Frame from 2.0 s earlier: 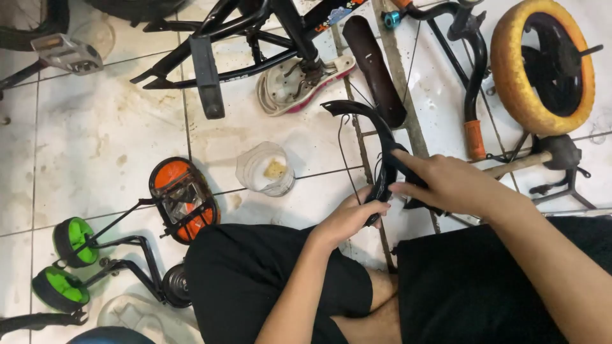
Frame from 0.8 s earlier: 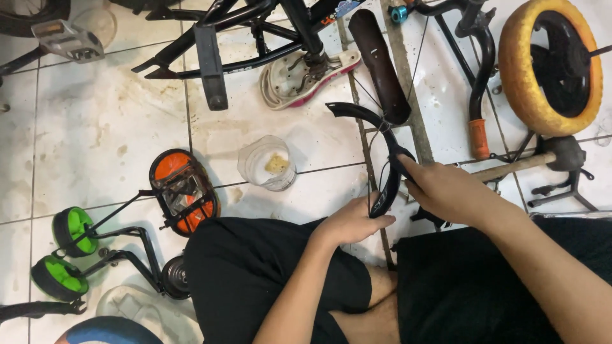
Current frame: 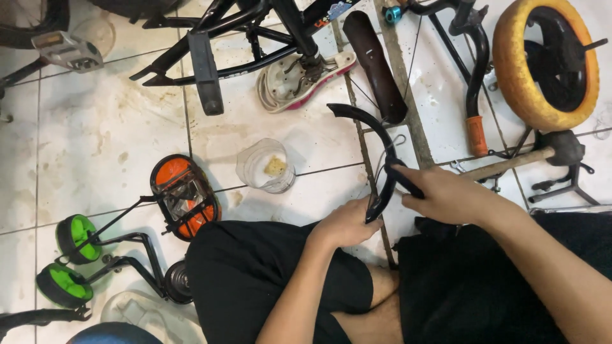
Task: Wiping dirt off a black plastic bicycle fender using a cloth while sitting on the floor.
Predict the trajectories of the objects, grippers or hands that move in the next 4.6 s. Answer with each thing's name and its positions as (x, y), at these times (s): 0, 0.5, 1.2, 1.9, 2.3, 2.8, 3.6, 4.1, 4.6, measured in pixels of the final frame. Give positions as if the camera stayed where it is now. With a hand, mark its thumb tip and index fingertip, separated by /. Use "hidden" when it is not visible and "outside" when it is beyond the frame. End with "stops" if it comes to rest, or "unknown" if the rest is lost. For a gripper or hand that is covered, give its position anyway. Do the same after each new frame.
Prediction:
black plastic bicycle fender: (387, 142) (393, 136) (395, 127) (388, 112) (393, 113) (398, 118) (411, 137) (418, 148) (387, 121)
dark cloth: (404, 178) (415, 158) (420, 157) (406, 139) (412, 135) (419, 130) (433, 119) (458, 123) (419, 148)
left hand: (380, 220)/(378, 206) (381, 224)/(379, 204) (367, 214)/(371, 190) (370, 223)/(373, 192) (360, 217)/(367, 190) (356, 207)/(357, 183) (356, 210)/(360, 188) (358, 212)/(363, 189) (358, 215)/(364, 183)
right hand: (408, 198)/(403, 172) (419, 181)/(415, 148) (422, 187)/(414, 148) (394, 166)/(398, 130) (390, 167)/(404, 130) (398, 165)/(418, 124) (411, 151)/(428, 114) (428, 159)/(438, 139) (411, 166)/(413, 137)

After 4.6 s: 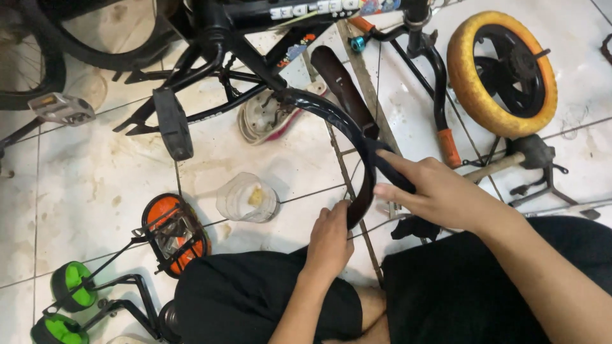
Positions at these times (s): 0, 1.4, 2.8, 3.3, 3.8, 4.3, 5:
black plastic bicycle fender: (363, 143) (344, 182) (350, 182) (360, 193) (358, 194) (362, 181) (354, 171)
dark cloth: (388, 168) (367, 219) (364, 222) (379, 236) (382, 226) (389, 184) (380, 154)
left hand: (346, 236)/(349, 204) (365, 253)/(367, 230) (338, 205)/(354, 184) (356, 220)/(376, 225) (356, 212)/(384, 219) (401, 262)/(392, 250) (400, 264)/(385, 216)
right hand: (380, 187)/(383, 158) (366, 245)/(359, 221) (377, 257)/(370, 225) (381, 258)/(380, 249) (382, 246)/(372, 227) (381, 212)/(378, 176) (365, 223)/(382, 157)

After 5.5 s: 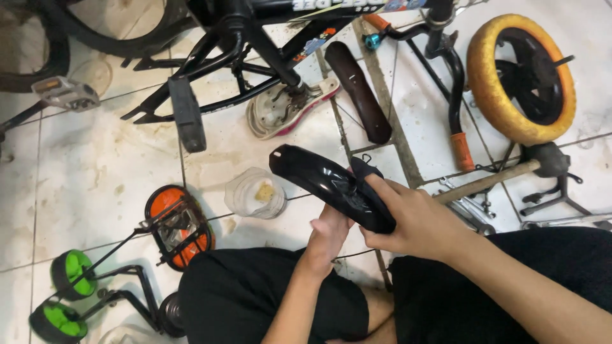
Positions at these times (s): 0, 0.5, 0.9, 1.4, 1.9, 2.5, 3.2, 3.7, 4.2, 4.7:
black plastic bicycle fender: (339, 189) (336, 203) (351, 216) (358, 216) (370, 231) (374, 236) (376, 238) (371, 235) (356, 217) (352, 218)
dark cloth: (365, 172) (374, 216) (386, 212) (392, 208) (408, 230) (410, 224) (394, 189) (383, 232) (388, 204) (387, 203)
left hand: (306, 228)/(348, 169) (315, 221)/(366, 203) (311, 216)/(385, 244) (321, 213)/(384, 265) (339, 239)/(381, 294) (341, 250)/(382, 299) (329, 239)/(385, 296) (322, 228)/(393, 274) (307, 215)/(372, 267) (303, 220)/(366, 272)
right hand: (363, 239)/(366, 179) (385, 267)/(376, 227) (391, 263)/(383, 216) (402, 251)/(395, 209) (407, 271)/(391, 227) (409, 260)/(393, 221) (394, 241)/(386, 185) (400, 270)/(384, 218) (394, 251)/(379, 207) (391, 249)/(383, 199)

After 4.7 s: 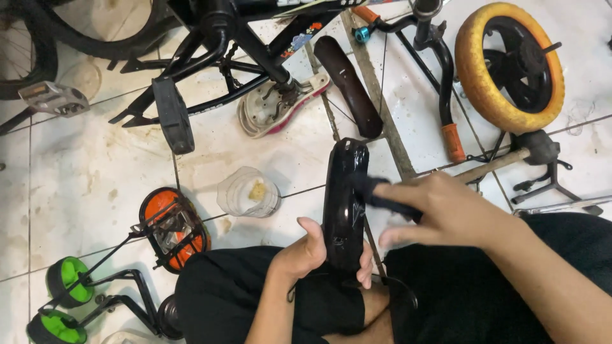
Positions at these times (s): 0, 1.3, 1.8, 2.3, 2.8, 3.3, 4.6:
black plastic bicycle fender: (344, 212) (337, 202) (339, 199) (341, 200) (340, 204) (332, 201) (347, 197)
dark cloth: (379, 195) (362, 220) (369, 210) (377, 210) (372, 219) (364, 221) (383, 219)
left hand: (295, 215)/(360, 265) (289, 215)/(372, 230) (294, 204)/(356, 227) (299, 203)/(356, 222) (304, 213)/(365, 206) (376, 254)/(368, 202) (372, 269)/(376, 248)
right hand: (384, 241)/(375, 192) (367, 249)/(343, 209) (373, 238)/(348, 203) (391, 245)/(378, 216) (373, 248)/(371, 227) (369, 260)/(360, 224) (383, 247)/(366, 224)

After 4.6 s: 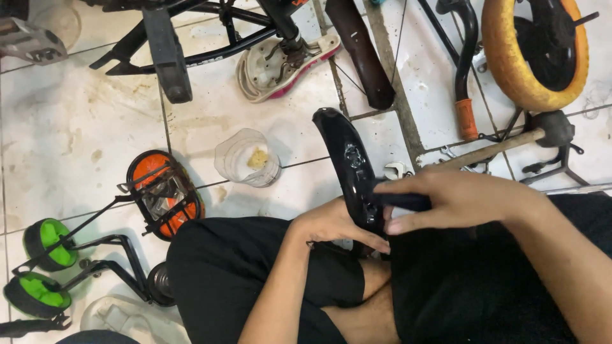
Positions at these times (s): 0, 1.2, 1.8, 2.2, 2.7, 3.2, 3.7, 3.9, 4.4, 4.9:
dark cloth: (394, 198) (392, 173) (390, 183) (408, 155) (373, 211) (367, 208) (365, 201) (363, 206) (370, 197) (382, 195)
left hand: (380, 250)/(384, 228) (376, 246)/(391, 232) (376, 248)/(386, 230) (375, 229)/(383, 213) (362, 202)/(374, 189) (348, 181)/(369, 183) (311, 154)/(362, 164) (306, 157)/(367, 173) (327, 168)/(350, 197) (323, 158)/(356, 187)
right hand: (394, 228)/(374, 202) (408, 199)/(374, 176) (408, 201)/(374, 181) (412, 180)/(398, 151) (390, 245)/(372, 200) (383, 233)/(369, 192) (375, 225)/(361, 192) (374, 236)/(360, 203) (378, 225)/(367, 186) (399, 231)/(380, 194)

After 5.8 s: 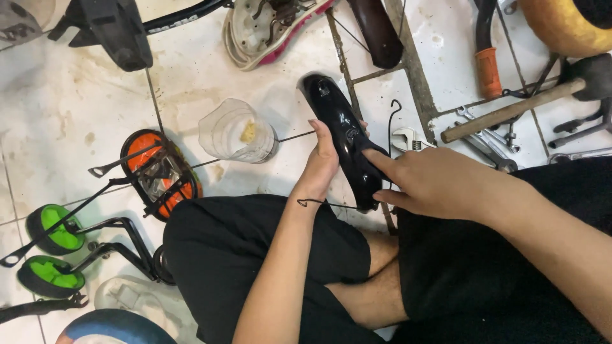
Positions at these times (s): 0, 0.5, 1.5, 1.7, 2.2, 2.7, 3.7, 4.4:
black plastic bicycle fender: (349, 140) (355, 133) (373, 114) (374, 115) (385, 83) (409, 92) (373, 85) (420, 93)
dark cloth: (373, 162) (368, 171) (398, 162) (397, 162) (392, 182) (399, 173) (347, 193) (353, 198)
left hand: (308, 120)/(364, 126) (325, 116)/(350, 122) (366, 165)/(340, 163) (366, 174)/(342, 183) (362, 164)/(335, 171) (339, 146)/(344, 162) (357, 136)/(361, 146) (334, 146)/(350, 149)
right hand: (382, 196)/(371, 162) (388, 197)/(369, 173) (403, 185)/(403, 156) (398, 188)/(403, 160) (397, 208)/(394, 179) (397, 197)/(393, 175) (365, 223)/(356, 189) (372, 224)/(359, 198)

